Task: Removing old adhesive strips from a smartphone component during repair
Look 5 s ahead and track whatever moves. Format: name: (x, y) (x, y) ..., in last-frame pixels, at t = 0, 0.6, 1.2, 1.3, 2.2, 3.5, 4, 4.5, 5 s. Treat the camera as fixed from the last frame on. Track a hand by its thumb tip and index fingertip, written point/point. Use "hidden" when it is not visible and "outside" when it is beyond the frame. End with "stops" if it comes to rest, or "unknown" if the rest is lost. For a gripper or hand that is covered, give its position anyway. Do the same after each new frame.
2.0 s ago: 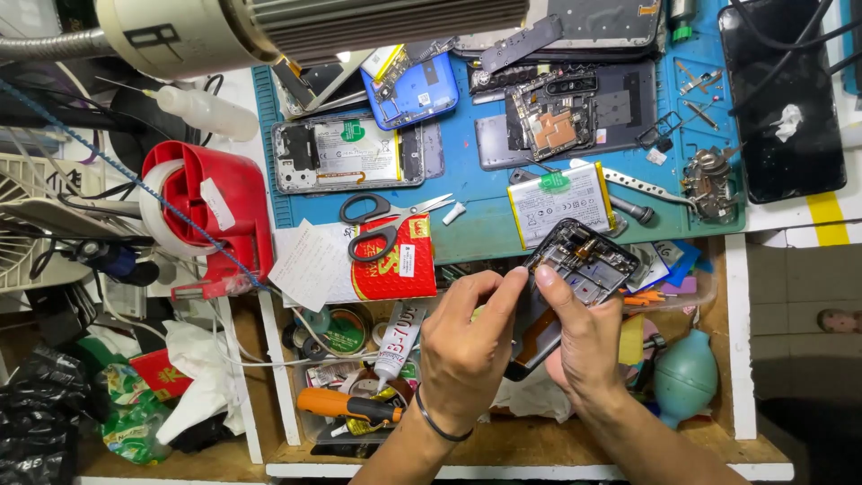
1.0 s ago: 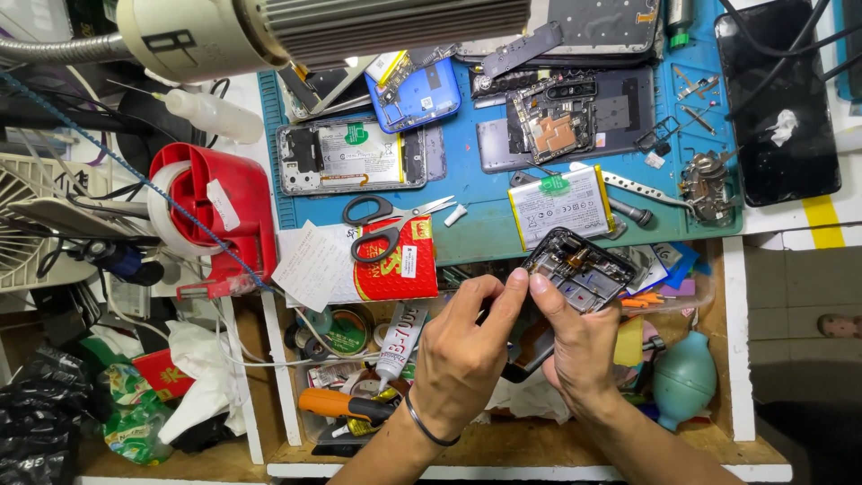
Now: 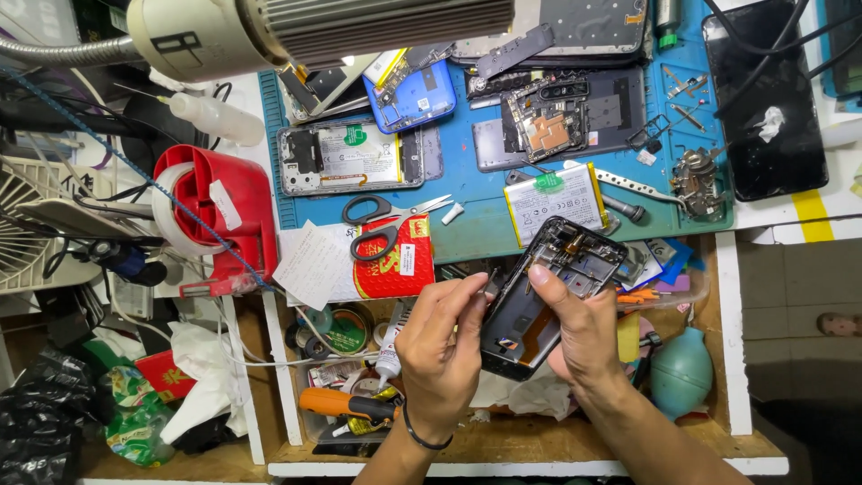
opened black smartphone frame: (548, 295) (571, 298) (539, 305) (536, 305) (541, 312) (554, 314) (550, 314) stops
left hand: (479, 300)/(481, 277) (457, 325)/(446, 314) (469, 314)/(467, 280) (468, 308)/(472, 277) (485, 295)/(483, 289) (504, 311)/(499, 305) (496, 308)/(495, 304) (506, 314)/(506, 303) (503, 319)/(503, 300)
right hand: (536, 270)/(552, 234) (535, 285)/(550, 270) (526, 275)/(528, 259) (524, 276)/(528, 253) (542, 279)/(544, 255) (534, 296)/(559, 268) (532, 296)/(550, 264) (529, 296)/(547, 273) (525, 300)/(534, 284)

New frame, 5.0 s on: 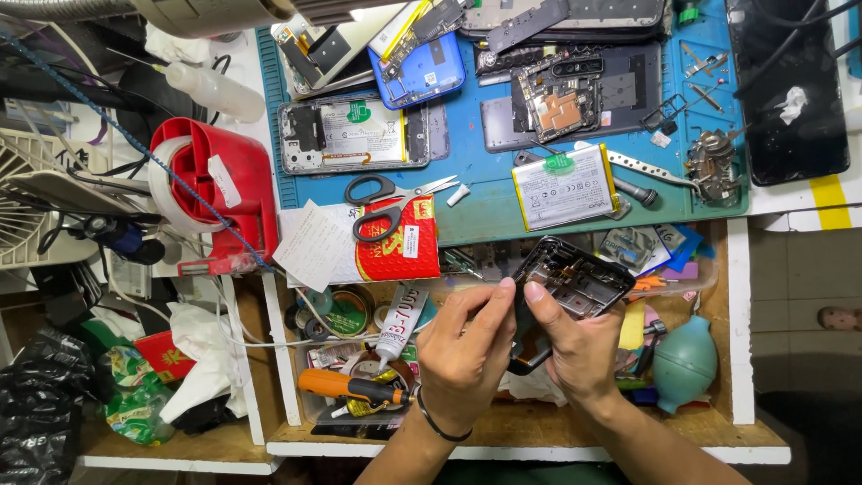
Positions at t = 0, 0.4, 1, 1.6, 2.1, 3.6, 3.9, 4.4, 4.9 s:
left hand: (508, 303)/(508, 284) (512, 302)/(505, 289) (513, 305)/(509, 281) (513, 300)/(512, 281) (511, 334)/(502, 275) (522, 316)/(514, 293) (538, 289)/(530, 279) (535, 284)/(529, 289) (544, 280)/(537, 271)
right hand: (530, 285)/(540, 269) (529, 286)/(537, 271) (530, 283)/(543, 266) (537, 280)/(552, 249) (553, 283)/(509, 291) (550, 280)/(550, 242) (550, 277)/(576, 246) (547, 269)/(578, 244) (541, 265)/(543, 257)

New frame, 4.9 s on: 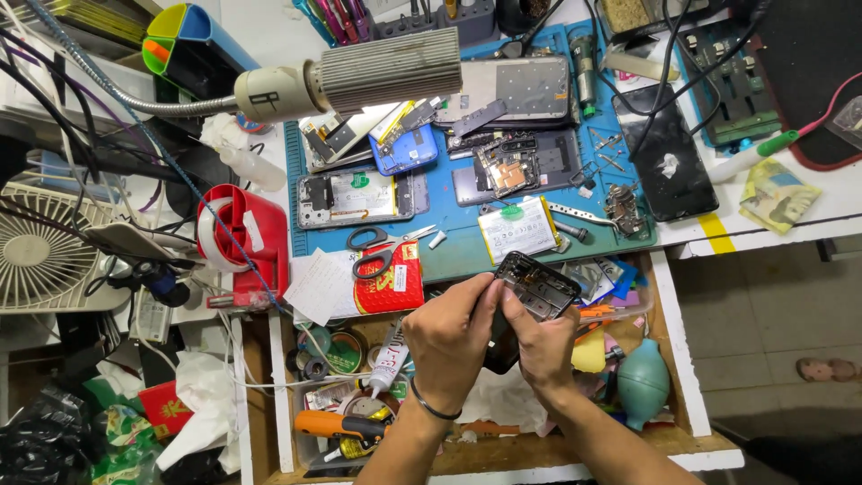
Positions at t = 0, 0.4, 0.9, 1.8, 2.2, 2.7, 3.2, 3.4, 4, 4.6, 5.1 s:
opened black smartphone frame: (520, 310) (526, 307) (523, 309) (517, 307) (509, 319) (509, 324) (520, 309) stops
left hand: (498, 284)/(493, 280) (504, 281)/(501, 281) (496, 285)/(508, 276) (468, 269)/(468, 263) (464, 272)/(454, 261) (461, 301)/(466, 296) (469, 328)/(469, 310) (480, 314)/(479, 309) (492, 304)/(492, 307) (488, 307)/(489, 315) (481, 308)/(481, 311)
right hand: (504, 288)/(505, 283) (499, 286)/(509, 275) (496, 283)/(508, 268) (498, 280)/(511, 264) (501, 294)/(499, 275) (497, 304)/(488, 285) (512, 282)/(520, 266) (513, 282)/(519, 281) (505, 293)/(528, 270) (501, 293)/(517, 277) (510, 294)/(515, 284)

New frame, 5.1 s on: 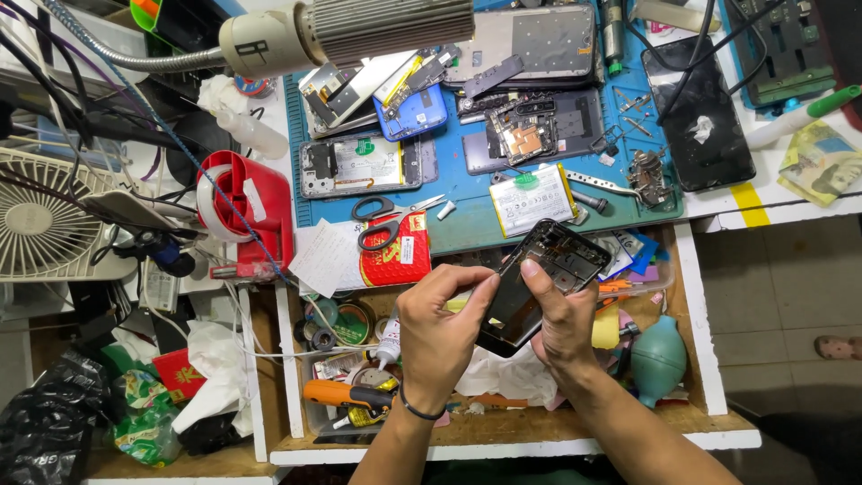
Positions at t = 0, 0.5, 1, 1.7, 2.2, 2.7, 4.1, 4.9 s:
opened black smartphone frame: (537, 286) (537, 284) (538, 285) (539, 287) (533, 292) (513, 311) (516, 298) (513, 288)
left hand: (494, 279)/(494, 282) (493, 281)/(492, 267) (491, 279)/(492, 272) (500, 276)/(496, 271) (453, 271)/(455, 264) (461, 268)/(465, 262) (456, 261)/(444, 245) (461, 253)/(458, 246)
right hand: (524, 265)/(530, 255) (525, 264)/(535, 243) (523, 263)/(531, 256) (524, 265)/(532, 273) (525, 277)/(513, 251) (484, 303)/(487, 265) (518, 261)/(491, 260) (511, 259)/(493, 256)

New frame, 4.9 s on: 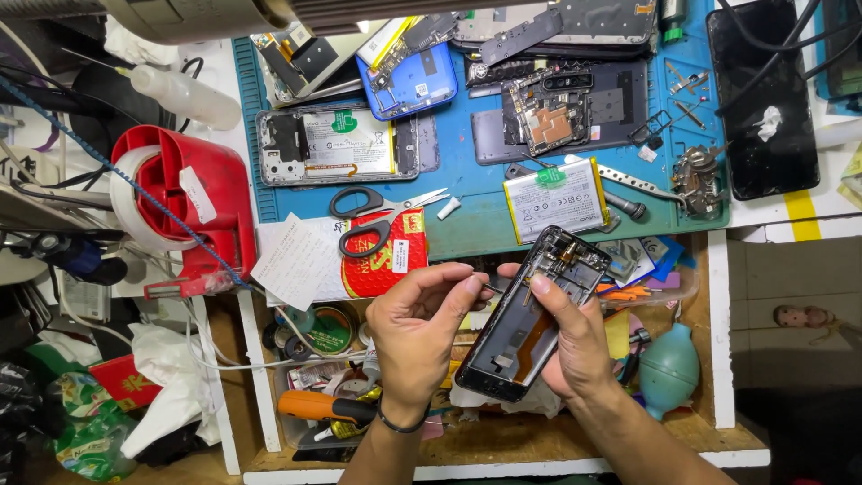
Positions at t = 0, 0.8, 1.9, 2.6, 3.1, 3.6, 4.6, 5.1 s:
opened black smartphone frame: (532, 313) (530, 319) (552, 311) (562, 314) (559, 312) stops
left hand: (478, 282)/(473, 271) (483, 281)/(476, 265) (509, 304)/(509, 288) (522, 317)/(526, 300) (524, 318)/(527, 301) (525, 319)/(525, 300) (501, 318)/(529, 297) (500, 318)/(528, 295)
right hand: (533, 279)/(506, 269) (534, 284)/(503, 279) (533, 289)/(530, 266) (540, 295)/(545, 270) (538, 294)/(537, 276) (538, 297)/(534, 275) (536, 295)/(558, 264) (535, 295)/(552, 266)

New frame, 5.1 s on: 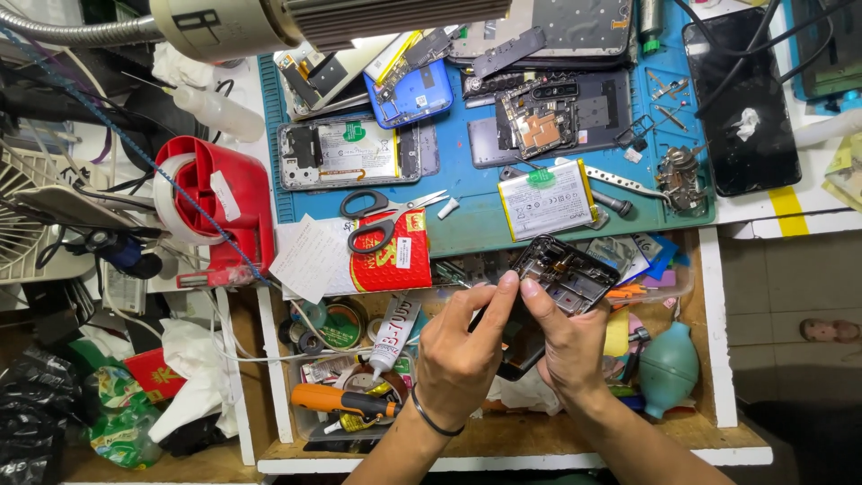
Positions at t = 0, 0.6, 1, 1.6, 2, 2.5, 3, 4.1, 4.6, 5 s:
opened black smartphone frame: (544, 303) (544, 303) (543, 304) (544, 305) (549, 311) (541, 310) (529, 313) (530, 309) (533, 309) (541, 291)
left hand: (489, 301)/(512, 277) (486, 295)/(511, 273) (494, 296)/(511, 274) (501, 300)/(496, 280) (521, 315)/(500, 296) (502, 301)/(500, 284) (495, 304)/(494, 278) (500, 299)/(495, 272) (494, 291)/(493, 266) (496, 277)/(509, 262)
right hand: (525, 283)/(542, 257) (523, 281)/(541, 253) (522, 282)/(534, 258) (526, 283)/(541, 258) (544, 292)/(537, 277) (530, 288)/(542, 262) (509, 285)/(520, 263) (509, 285)/(520, 263) (522, 276)/(529, 253) (547, 257)/(541, 247)

